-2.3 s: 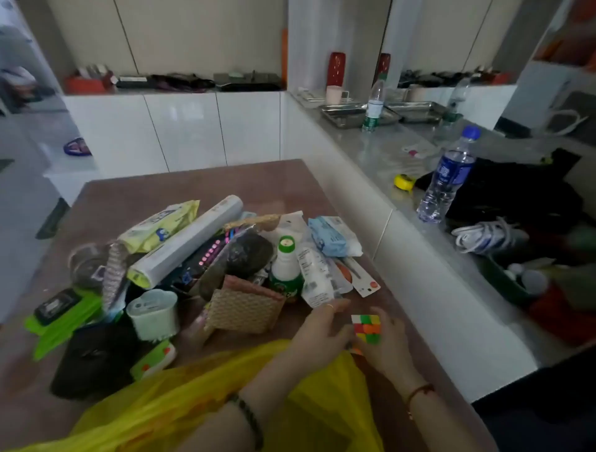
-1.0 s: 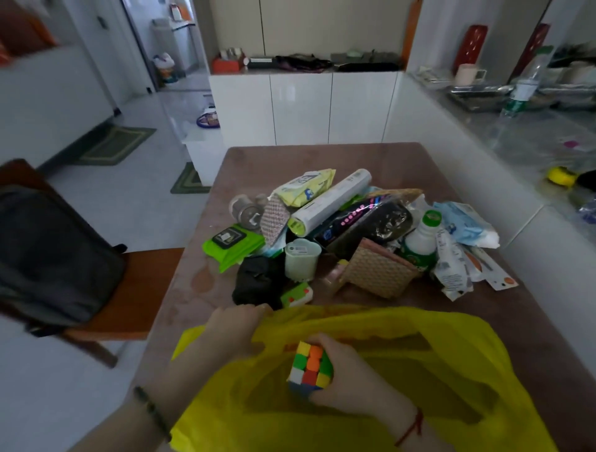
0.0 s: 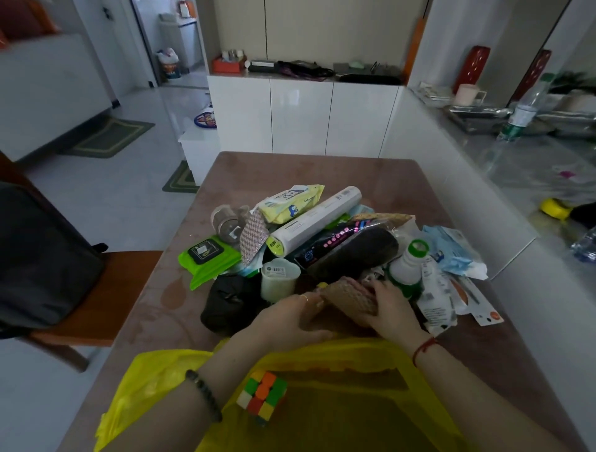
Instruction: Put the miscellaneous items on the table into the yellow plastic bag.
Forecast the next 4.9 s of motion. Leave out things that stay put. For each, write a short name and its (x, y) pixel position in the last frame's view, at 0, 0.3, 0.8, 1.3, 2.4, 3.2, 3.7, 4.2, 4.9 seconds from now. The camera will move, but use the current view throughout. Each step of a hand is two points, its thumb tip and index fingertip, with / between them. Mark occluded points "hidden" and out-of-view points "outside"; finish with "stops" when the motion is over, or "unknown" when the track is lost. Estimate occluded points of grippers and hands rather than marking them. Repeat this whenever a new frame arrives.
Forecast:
yellow plastic bag: (307, 405) (323, 418) (322, 428) (331, 415) stops
pink and tan scouring sponges: (350, 298) (371, 287) (320, 393) (325, 403) stops
black pouch: (233, 302) (233, 302) (233, 302) (230, 305) (269, 290) (227, 428) stops
green, white and orange toy knife: (274, 318) (274, 318) (274, 318) (274, 318) (274, 318) (274, 318) (273, 317) (276, 317) (339, 302)
small bottle with yellow cap: (319, 290) (319, 290) (319, 290) (319, 290) (319, 290) (319, 290) (314, 297) (317, 289) (393, 395)
left hand: (333, 331)/(324, 290) (293, 370)/(291, 317) (261, 336)/(268, 330) (217, 290)/(215, 282) (224, 372)/(239, 302) (191, 319)/(204, 326) (270, 314)/(267, 306) (278, 318)/(267, 307) (322, 273)/(319, 266)
right hand: (357, 313)/(363, 277) (371, 306)/(375, 276) (350, 437)/(333, 389) (284, 320)/(289, 301) (248, 290)/(285, 264) (236, 361)/(234, 354) (295, 312)/(320, 279) (296, 304)/(322, 270) (393, 446)/(381, 369)

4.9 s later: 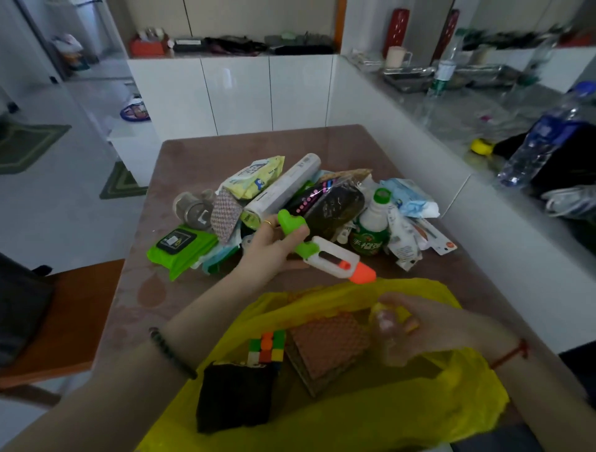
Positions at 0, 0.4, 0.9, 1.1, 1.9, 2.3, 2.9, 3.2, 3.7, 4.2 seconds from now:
yellow plastic bag: (326, 373) (326, 373) (326, 373) (315, 376) (361, 337) (352, 342) (324, 381) (318, 379) (314, 366) (342, 337)
green, white and orange toy knife: (326, 252) (364, 298) (398, 309) (380, 325) (366, 314) stops
white bottle with green label and cap: (372, 225) (372, 225) (372, 225) (372, 225) (373, 224) (375, 229) (366, 360) (367, 364) (368, 379) (365, 374)
black item in clear and black packaging: (328, 205) (328, 205) (328, 205) (328, 205) (328, 205) (328, 205) (328, 205) (328, 205) (328, 205) (333, 242)
blue striped cloth with tan sponge: (346, 176) (346, 176) (346, 176) (346, 176) (346, 176) (346, 176) (346, 176) (346, 176) (346, 176) (332, 197)
left hand: (306, 227)/(302, 221) (340, 280)/(336, 280) (378, 321)/(367, 267) (325, 271)/(329, 262) (352, 258)/(347, 240) (341, 304)/(341, 255) (288, 313)/(297, 267) (260, 303)/(272, 288) (277, 289)/(280, 280) (326, 231)/(319, 214)
right hand: (393, 359)/(371, 304) (377, 349)/(381, 303) (386, 301)/(386, 290) (370, 322)/(376, 301) (378, 209)/(382, 176) (382, 212)/(382, 200) (390, 330)/(398, 322) (396, 344)/(400, 338) (390, 353)/(387, 321) (334, 224)/(340, 189)

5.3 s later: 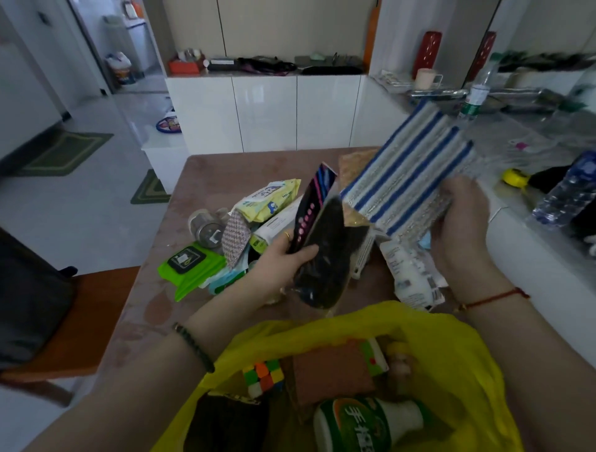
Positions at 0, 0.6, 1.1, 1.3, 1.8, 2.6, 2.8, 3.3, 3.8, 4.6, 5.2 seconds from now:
yellow plastic bag: (340, 387) (308, 437) (307, 447) (304, 437) (267, 374) (267, 374) (267, 374) (313, 450) (302, 394) (302, 394) (333, 409)
black item in clear and black packaging: (323, 242) (336, 325) (334, 345) (325, 353) (340, 364) stops
blue striped cloth with tan sponge: (407, 174) (372, 266) (311, 369) (304, 389) (316, 393) stops
purple glittery sponge: (236, 237) (236, 237) (236, 237) (236, 237) (236, 231) (256, 234) (278, 276) (228, 372) (236, 372) stops
pale green cotton swab container: (265, 280) (265, 280) (265, 280) (265, 280) (265, 280) (265, 280) (265, 280) (265, 280) (265, 280) (295, 250) (259, 443)
left hand: (319, 246)/(320, 232) (272, 372)/(272, 325) (251, 328)/(257, 335) (249, 351)/(258, 351) (248, 245)/(228, 222) (243, 249)/(213, 192) (240, 363)/(231, 266) (197, 337)/(206, 331) (234, 277)/(235, 292) (274, 280)/(279, 269) (230, 302)/(228, 312)
right hand: (439, 178)/(442, 171) (358, 307)/(382, 271) (330, 385)/(311, 338) (297, 424)/(308, 345) (259, 222)/(268, 213) (255, 235)/(251, 214) (282, 293)/(274, 267) (248, 399)/(223, 371) (264, 255)/(272, 238) (294, 259)/(310, 234) (257, 449)/(259, 395)

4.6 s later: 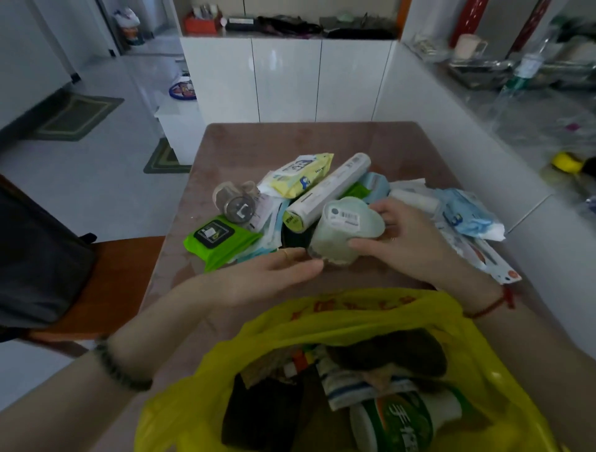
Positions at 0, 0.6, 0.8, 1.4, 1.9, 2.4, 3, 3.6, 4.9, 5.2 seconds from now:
yellow plastic bag: (345, 377) (368, 392) (366, 380) (347, 354) (347, 354) (347, 354) (346, 372) (361, 368) (352, 335) (352, 335)
pale green cotton swab container: (345, 230) (308, 425) (318, 409) (329, 411) stops
long white roll with green end: (327, 192) (327, 192) (327, 192) (327, 192) (338, 183) (449, 119) (324, 291) (352, 306) hidden hidden
dark green box: (298, 237) (298, 237) (298, 237) (298, 237) (298, 237) (298, 237) (298, 237) (298, 237) (325, 231) (322, 243)
left hand: (327, 263)/(324, 250) (275, 283)/(276, 293) (269, 274)/(277, 283) (330, 247)/(327, 241) (322, 212)/(306, 184) (364, 243)/(349, 174) (282, 273)/(278, 272) (305, 311)/(307, 327) (319, 208)/(283, 203) (314, 212)/(289, 219)
right hand: (344, 241)/(359, 214) (308, 435)/(305, 380) (325, 424)/(319, 371) (393, 272)/(376, 259) (349, 201)/(353, 209) (419, 120)/(428, 112) (347, 380)/(345, 292) (362, 312)/(354, 291) (331, 218)/(335, 212) (338, 229)/(350, 226)

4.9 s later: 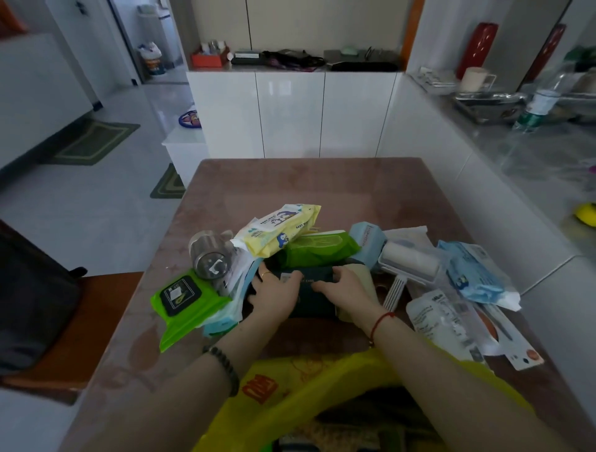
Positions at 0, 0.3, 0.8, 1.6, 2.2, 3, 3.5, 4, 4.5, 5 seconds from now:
yellow plastic bag: (345, 405) (345, 405) (345, 405) (321, 424) (312, 416) (334, 405) (334, 405) (364, 422) (369, 425) (280, 402)
dark green box: (307, 292) (302, 309) (336, 282) (405, 451) (427, 443) stops
cream cup with ring handle: (359, 284) (359, 284) (359, 284) (359, 284) (359, 284) (344, 304) (357, 309) outside (204, 446) (203, 446)
left hand: (296, 271)/(259, 262) (286, 280)/(264, 280) (280, 276)/(263, 273) (248, 387)/(247, 370) (281, 414)/(284, 390) (333, 293)/(331, 282) (259, 421)/(265, 314) (150, 409)/(168, 403) (161, 393)/(160, 413) (164, 285)/(170, 284)
right hand: (310, 283)/(317, 272) (315, 300)/(333, 292) (386, 296)/(381, 281) outside (498, 438)/(489, 392) (331, 321)/(352, 269) (344, 332)/(368, 260) outside outside/(199, 391) (223, 313)/(209, 293)

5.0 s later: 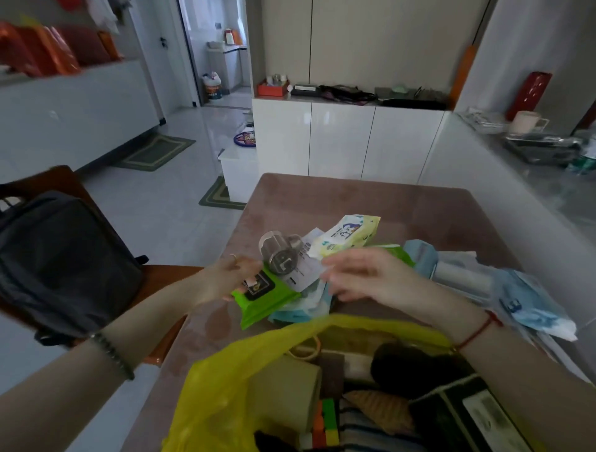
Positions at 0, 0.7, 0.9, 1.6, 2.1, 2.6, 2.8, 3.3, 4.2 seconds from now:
yellow plastic bag: (335, 391) (335, 391) (335, 391) (387, 435) (401, 429) (359, 390) (359, 390) (359, 390) outside
green wipes pack with black lid: (263, 293) (255, 309) (253, 301) outside (365, 409) stops
yellow and white baby wipes pack: (345, 236) (345, 236) (345, 236) (345, 236) (345, 236) (345, 236) (345, 236) (345, 239) (442, 399)
left hand: (264, 261)/(261, 263) (251, 293)/(248, 303) (248, 288)/(253, 298) (291, 327)/(294, 322) (296, 372)/(307, 379) (303, 249)/(298, 242) (323, 232)/(309, 228) (340, 240)/(332, 253) (291, 334)/(296, 320)
right hand: (328, 280)/(315, 265) (255, 301)/(266, 295) (249, 284)/(261, 293) outside (366, 395)/(368, 393) (393, 246)/(389, 249) (366, 229)/(367, 240) (348, 232)/(350, 237) (438, 409)/(425, 372)

